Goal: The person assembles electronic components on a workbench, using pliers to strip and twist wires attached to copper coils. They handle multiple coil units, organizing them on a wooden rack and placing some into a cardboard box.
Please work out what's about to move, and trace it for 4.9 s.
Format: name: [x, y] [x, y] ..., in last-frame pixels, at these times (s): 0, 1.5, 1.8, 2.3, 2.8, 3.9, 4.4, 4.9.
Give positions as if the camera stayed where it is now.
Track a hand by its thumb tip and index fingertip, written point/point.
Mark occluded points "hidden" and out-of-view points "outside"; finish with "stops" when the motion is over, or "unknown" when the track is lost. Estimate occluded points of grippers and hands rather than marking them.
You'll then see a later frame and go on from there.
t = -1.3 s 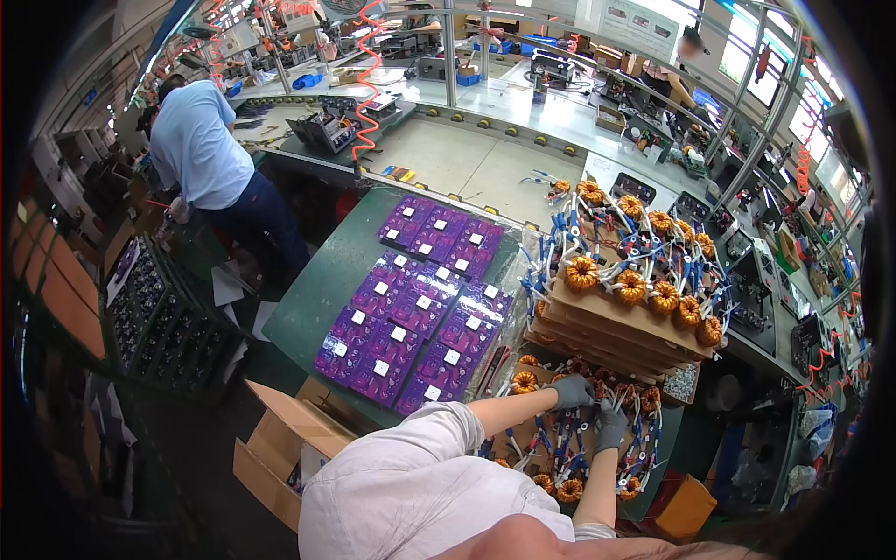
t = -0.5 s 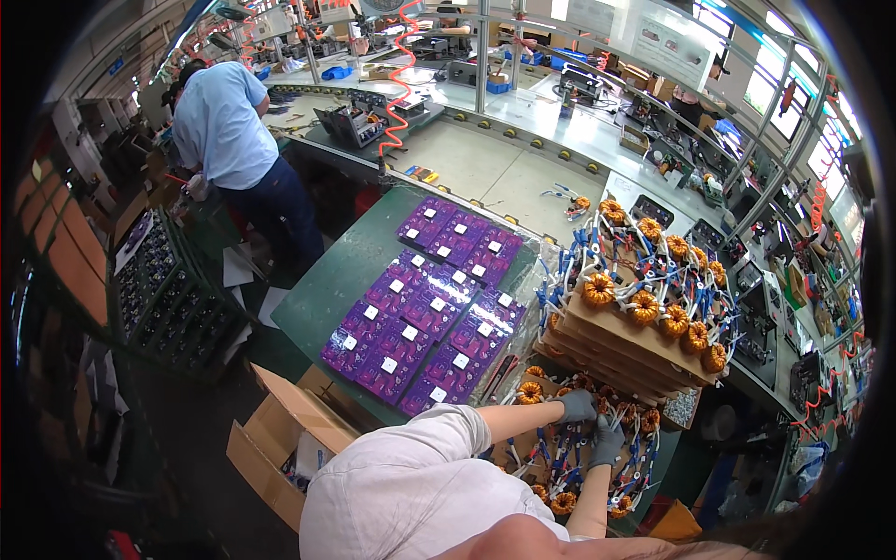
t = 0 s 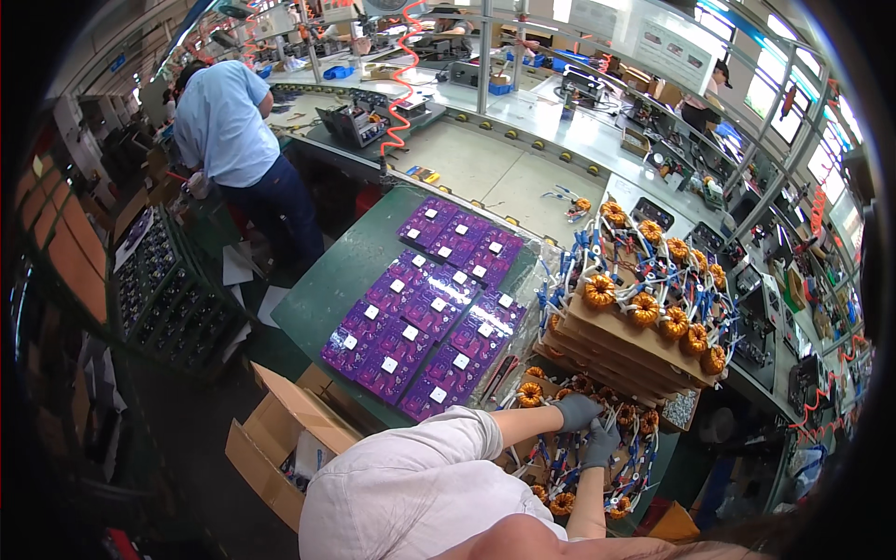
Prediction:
left hand: [587, 419]/[594, 411] [591, 436]/[594, 437] [607, 431]/[616, 425] [615, 431]/[612, 428] [612, 429]/[615, 415] [603, 422]/[599, 417] [618, 417]/[615, 416] [607, 422]/[604, 421]
right hand: [593, 420]/[595, 416] [638, 445]/[631, 445] [634, 436]/[632, 435] [624, 430]/[623, 433] [618, 431]/[618, 435] [611, 420]/[613, 426] [618, 424]/[615, 423] [621, 424]/[619, 422]

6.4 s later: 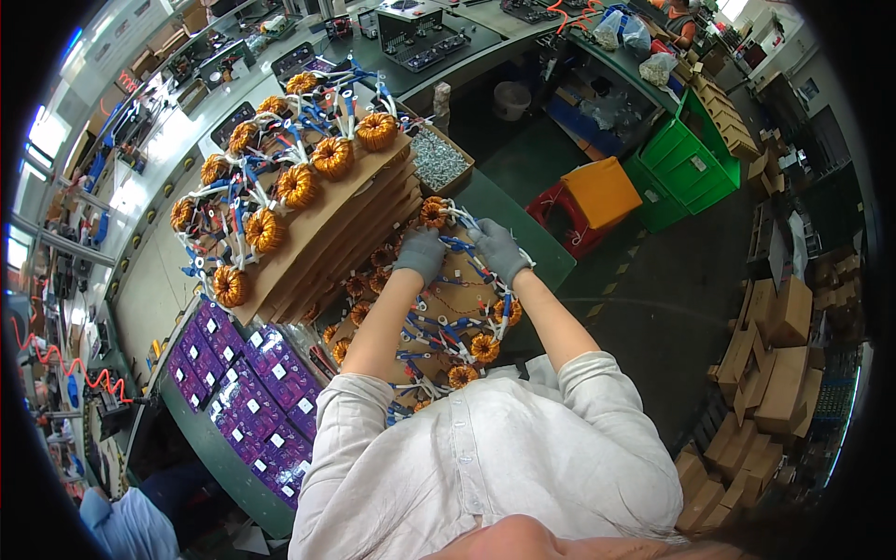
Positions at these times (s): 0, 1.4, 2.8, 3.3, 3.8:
bunch of thin grey sleeves: [472, 224] [455, 223] [448, 220] [459, 215] [455, 217]
left hand: [432, 256]/[435, 249] [437, 242]/[431, 229] [443, 244]/[441, 246] [441, 244]/[441, 241] [438, 240]/[435, 240]
right hand: [470, 231]/[470, 227] [451, 237]/[450, 234] [440, 229]/[450, 226] [448, 224]/[447, 223] [445, 229]/[442, 221]

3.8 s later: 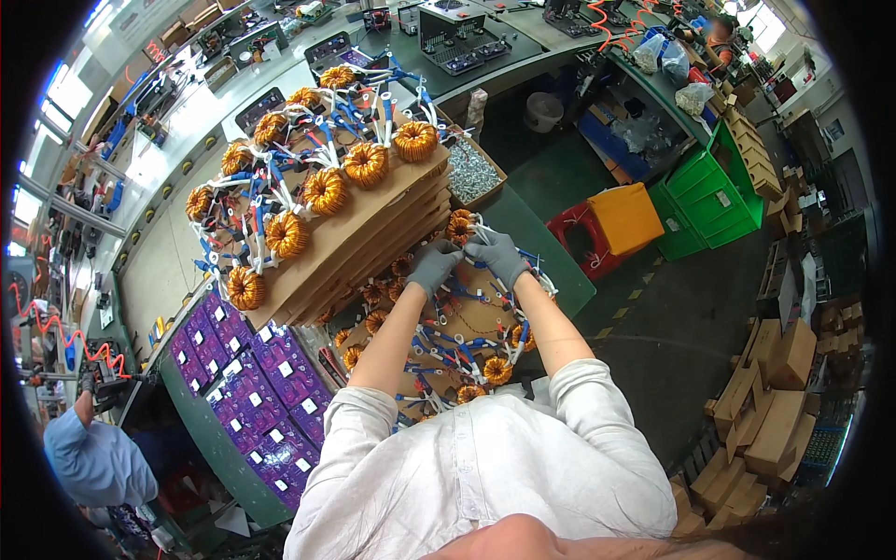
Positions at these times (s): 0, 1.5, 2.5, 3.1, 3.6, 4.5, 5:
cardboard tray of copper coils: [448, 316] [426, 331] [445, 317] [459, 330] [342, 220] [303, 164] [309, 179]
bunch of thin grey sleeves: [480, 234] [453, 253] [553, 287] [599, 294] [570, 165] [455, 111] [495, 179]
left hand: [461, 256]/[457, 255] [335, 354]/[331, 346] [348, 346]/[348, 335] [327, 343]/[329, 330] [166, 220]/[177, 211] [190, 173]/[200, 173] [136, 241]/[131, 223]
right hand: [469, 245]/[467, 236] [458, 261]/[462, 254] [547, 288]/[546, 291] [593, 306]/[582, 299] [558, 169]/[544, 178] [439, 112]/[446, 120] [496, 182]/[483, 191]

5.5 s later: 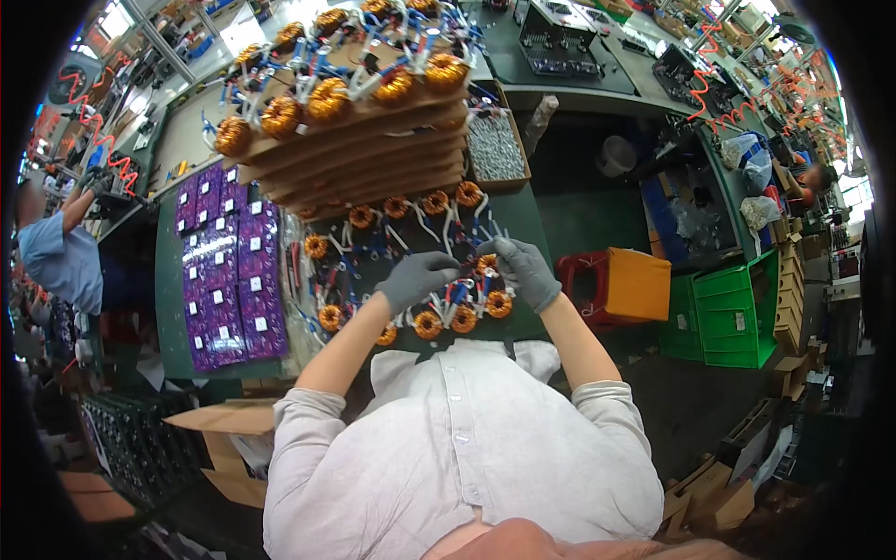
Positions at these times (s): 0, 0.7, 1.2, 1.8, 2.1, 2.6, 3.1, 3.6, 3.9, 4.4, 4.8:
bunch of thin grey sleeves: [496, 235] [547, 253] [537, 251] [543, 263] [536, 264] [531, 261] [520, 268] [525, 266] [533, 261] [532, 261] [534, 269]
left hand: [452, 275]/[456, 268] [520, 287]/[509, 278] [522, 287]/[511, 276] [522, 292]/[510, 280] [521, 291]/[510, 280] [523, 291]/[514, 281] [512, 289]/[503, 290] [516, 289]/[517, 284] [520, 292]/[520, 285] [517, 285]/[511, 282] [529, 290]/[524, 279]
right hand: [500, 241]/[485, 251] [538, 265]/[537, 265] [536, 259]/[537, 259] [541, 276]/[541, 274] [533, 280]/[534, 279] [527, 279]/[527, 277] [515, 284]/[519, 280] [526, 273]/[523, 276] [525, 271]/[525, 272] [524, 273]/[525, 273] [527, 282]/[525, 281]

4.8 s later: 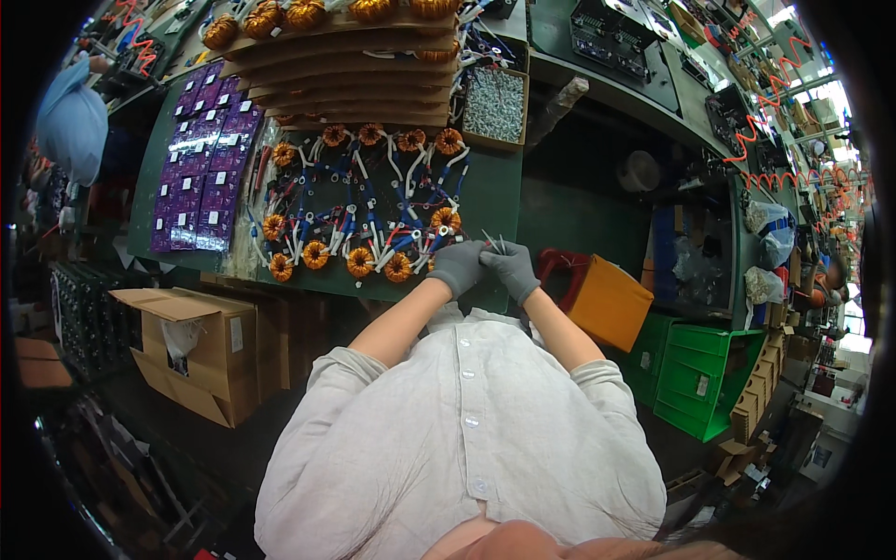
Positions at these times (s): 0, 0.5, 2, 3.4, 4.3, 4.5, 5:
bunch of thin grey sleeves: [494, 242] [477, 217] [451, 220] [439, 224] [443, 229] [445, 230] [403, 213]
copper coil with wire leads: [465, 260] [442, 266] stops
left hand: [483, 262]/[482, 250] [424, 248]/[420, 220] [435, 254]/[425, 242] [423, 255]/[426, 251] [439, 248]/[430, 236] [438, 257]/[430, 237] [380, 246]/[367, 231]
right hand: [482, 254]/[482, 251] [472, 222]/[472, 226] [444, 235]/[448, 238] [433, 232]/[433, 237] [436, 246]/[437, 246] [439, 238]/[440, 241] [413, 218]/[417, 210]

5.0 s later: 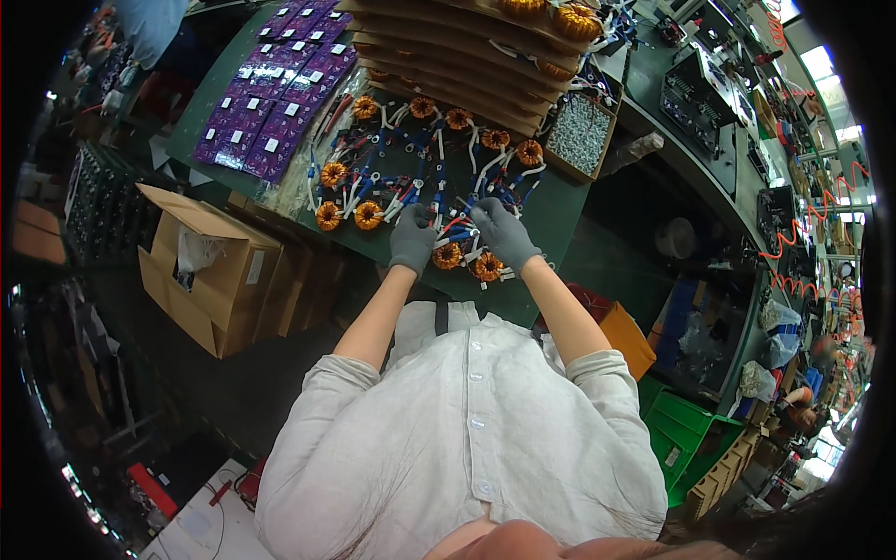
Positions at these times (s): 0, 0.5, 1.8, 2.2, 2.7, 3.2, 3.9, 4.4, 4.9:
bunch of thin grey sleeves: [469, 204] [466, 217] [446, 216] [448, 214] [449, 213] [441, 220] [466, 177] [403, 168] [417, 167]
left hand: [433, 228]/[424, 209] [443, 241]/[438, 229] [431, 237]/[434, 232] [438, 238]/[438, 233] [439, 233]/[436, 233] [444, 228]/[436, 216] [227, 255]/[226, 253] [231, 232]/[225, 232] [211, 247]/[214, 246]
right hand: [478, 212]/[482, 206] [470, 225]/[473, 223] [442, 220]/[443, 225] [447, 217]/[446, 221] [449, 215]/[448, 218] [443, 225]/[444, 224] [469, 176]/[468, 179] [401, 166]/[406, 170] [415, 166]/[417, 170]

